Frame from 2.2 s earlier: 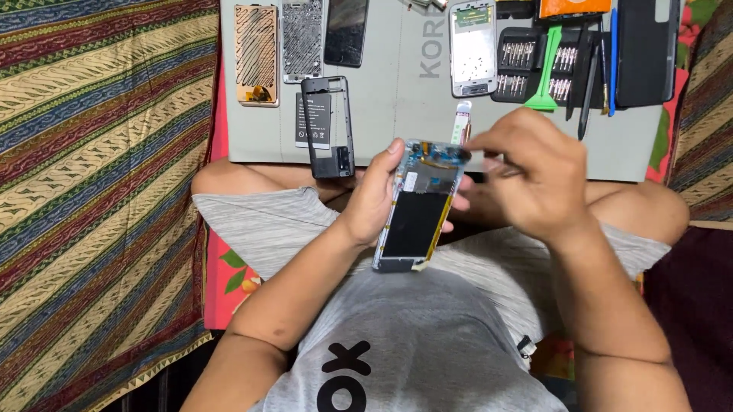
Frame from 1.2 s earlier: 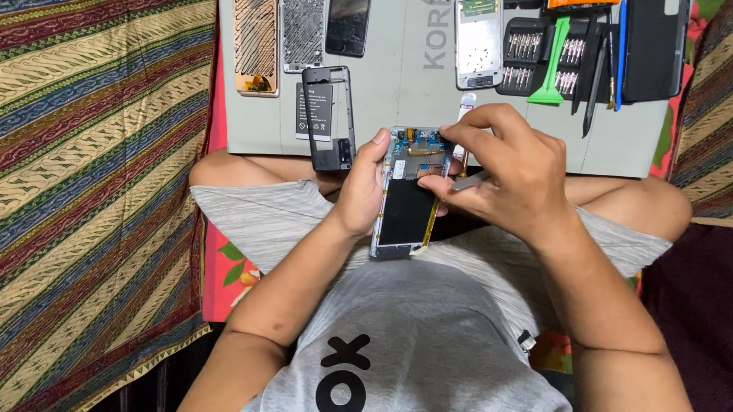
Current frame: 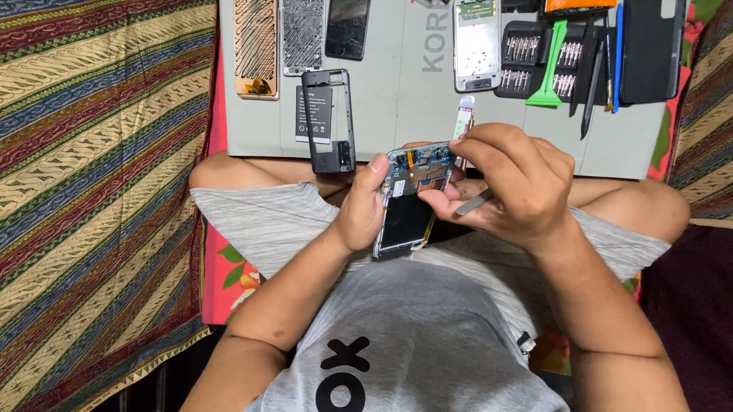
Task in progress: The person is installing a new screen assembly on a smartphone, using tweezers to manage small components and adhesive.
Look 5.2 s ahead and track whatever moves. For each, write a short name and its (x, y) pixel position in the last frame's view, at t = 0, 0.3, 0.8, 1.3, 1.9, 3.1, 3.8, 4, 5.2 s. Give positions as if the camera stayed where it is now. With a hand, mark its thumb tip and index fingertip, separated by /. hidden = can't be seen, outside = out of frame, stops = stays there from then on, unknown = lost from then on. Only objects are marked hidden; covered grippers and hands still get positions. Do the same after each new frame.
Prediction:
opened smartphone with exposed circuit board: (410, 201) (413, 201) (419, 197) (417, 190) (416, 195) (438, 195) (443, 196) (452, 197) (453, 203)
metal tweezers: (474, 203) (472, 201) (482, 193) (465, 184) (458, 190) (491, 149) (487, 152) (490, 138) hidden
left hand: (384, 183)/(387, 160) (390, 178)/(390, 153) (387, 142)/(433, 141) (386, 128)/(435, 130) (388, 134)/(430, 136) (402, 127)/(460, 150) (403, 125)/(466, 149) (406, 126)/(471, 151) (403, 135)/(457, 140)
right hand: (422, 179)/(458, 141) (421, 177)/(460, 137) (422, 169)/(466, 130) (414, 159)/(437, 111) (414, 164)/(442, 119) (450, 156)/(460, 121) (452, 159)/(451, 129) (461, 163)/(449, 131) (467, 170)/(452, 141)

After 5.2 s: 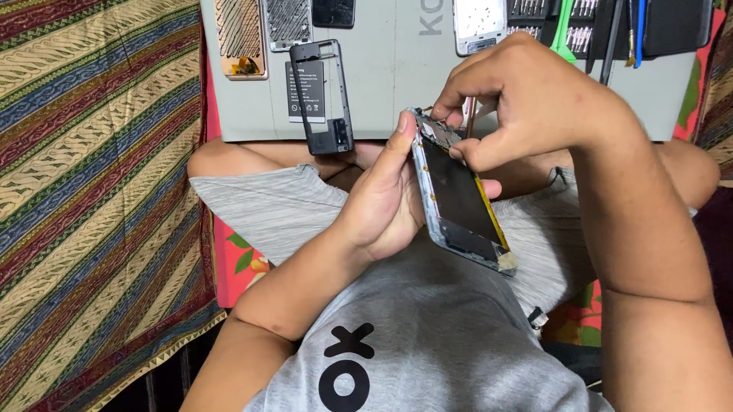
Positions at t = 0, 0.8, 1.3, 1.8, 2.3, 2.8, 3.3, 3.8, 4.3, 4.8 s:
opened smartphone with exposed circuit board: (456, 188) (420, 150) (415, 147) (415, 146) (414, 148) (416, 148) (415, 139) (411, 139) (411, 145) (423, 137)
metal tweezers: hidden (626, 150) (486, 193) (480, 175) (473, 172) (484, 147) (485, 133) (478, 138) (490, 129) (496, 134)
left hand: (398, 117)/(458, 119) (386, 118)/(442, 93) (385, 99)/(438, 84) (378, 99)/(435, 82) (380, 97)/(437, 86) (387, 95)/(443, 93) (389, 81)/(448, 87) (387, 82)/(442, 88) (401, 88)/(434, 124) (393, 76)/(456, 85)
right hand: (470, 151)/(453, 120) (582, 138)/(596, 99) (463, 194)/(460, 194) (452, 165)/(454, 159) (443, 160)/(446, 156) (460, 144)/(462, 135) (463, 131)/(469, 127) (458, 134)/(461, 129) (462, 130)/(470, 126) (471, 130)/(477, 126)

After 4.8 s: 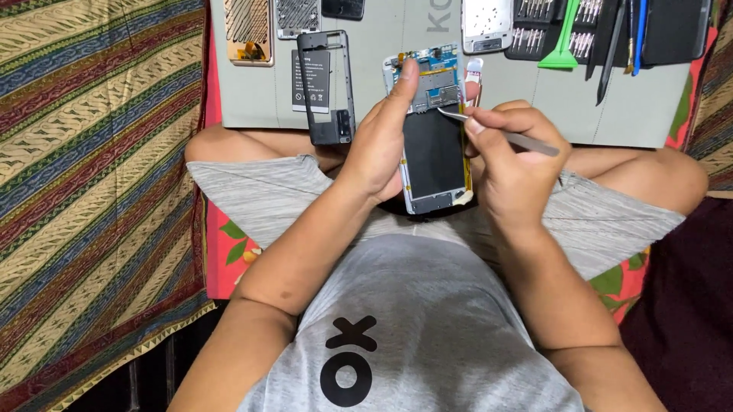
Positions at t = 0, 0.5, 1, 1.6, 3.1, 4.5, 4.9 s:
opened smartphone with exposed circuit board: (429, 130) (427, 148) (428, 150) (426, 152) (422, 172) (431, 165) (429, 161)
metal tweezers: (499, 130) (510, 122) (508, 115) (502, 134) (463, 148) (518, 135) (525, 140)
left hand: (404, 69)/(463, 82) (381, 65)/(453, 83) (378, 62)/(461, 101) (364, 69)/(449, 78) (387, 116)/(447, 116) (405, 134)/(449, 122) (405, 130)/(463, 95)
right hand: (475, 126)/(481, 122) (476, 122)/(483, 115) (481, 117)/(492, 110) (459, 137)/(474, 130) (431, 153)/(449, 107) (469, 137)/(478, 123) (471, 141)/(483, 128)

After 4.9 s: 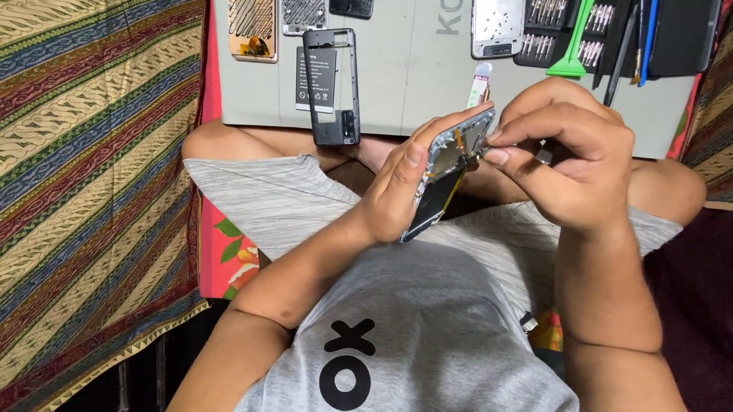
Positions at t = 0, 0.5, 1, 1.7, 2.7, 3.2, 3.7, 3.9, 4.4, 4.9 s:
opened smartphone with exposed circuit board: (443, 174) (460, 168) (447, 127) (447, 146) (462, 149) (464, 149) (457, 146) (452, 127) (430, 70) (425, 73)
metal tweezers: (543, 157) (552, 200) (535, 113) (500, 120) (652, 171) (588, 165) (562, 137) (545, 105) (497, 53) (492, 59)
left hand: (423, 144)/(482, 108) (414, 199)/(484, 119) (406, 93)/(479, 69) (399, 88)/(450, 79) (414, 74)/(500, 82) (424, 96)/(479, 93) (409, 76)/(459, 76) (412, 58)/(471, 53) (407, 10)/(431, 26) (427, 61)/(408, 2)
right hand: (486, 154)/(499, 142) (506, 176)/(505, 174) (481, 100)/(489, 83) (441, 121)/(473, 55) outside/(652, 135) (516, 143)/(557, 158) (504, 125)/(531, 115) (497, 99)/(517, 84) (475, 47)/(483, 48) (472, 46)/(476, 48)

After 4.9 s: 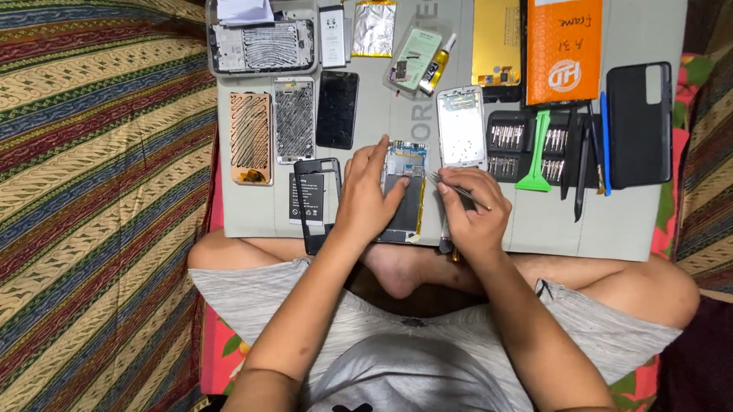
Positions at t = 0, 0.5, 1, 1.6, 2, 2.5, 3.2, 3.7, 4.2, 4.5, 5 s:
metal tweezers: (458, 191) (454, 193) (454, 192) (442, 189) (438, 181) (439, 184) (436, 201) (446, 179) (447, 169) (450, 164) (444, 167)
left hand: (405, 182)/(386, 138) (405, 180)/(389, 144) (401, 181)/(392, 158) (398, 188)/(397, 163) stops
right hand: (441, 180)/(444, 182) (437, 183)/(440, 185) (435, 186)/(438, 184) (422, 185)/(424, 183) (424, 185)/(426, 178) (429, 182)/(423, 180) (424, 194)/(414, 193) (431, 182)/(424, 179) (432, 173)/(427, 166) (434, 169)/(430, 163) (427, 170)/(425, 168)

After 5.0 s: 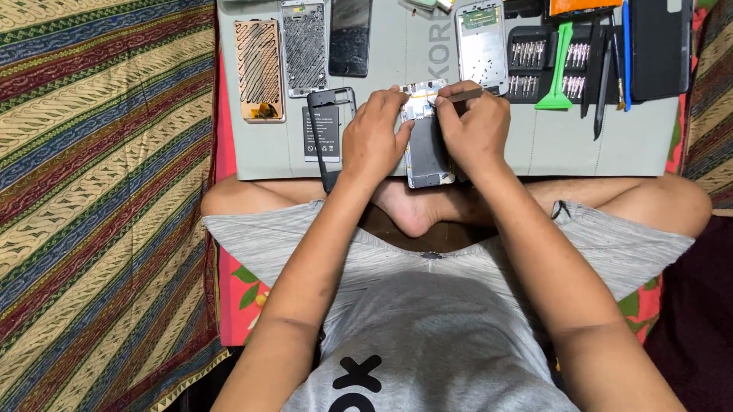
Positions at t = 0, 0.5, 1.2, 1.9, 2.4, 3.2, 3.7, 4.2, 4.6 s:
metal tweezers: (460, 96) (450, 92) (458, 107) (470, 148) (467, 148) (472, 151) (479, 150) stops
left hand: (410, 123)/(406, 99) (408, 122)/(403, 97) (405, 123)/(398, 80) (408, 122)/(402, 81) (408, 123)/(401, 82) (412, 122)/(401, 90) (411, 118)/(405, 92) (411, 115)/(403, 91) (408, 118)/(399, 84)
right hand: (443, 101)/(440, 99) (439, 100)/(436, 97) (437, 107)/(438, 99) (454, 145)/(456, 134) (450, 147)/(451, 137) (452, 141)/(455, 139) (459, 138)/(463, 138) stops

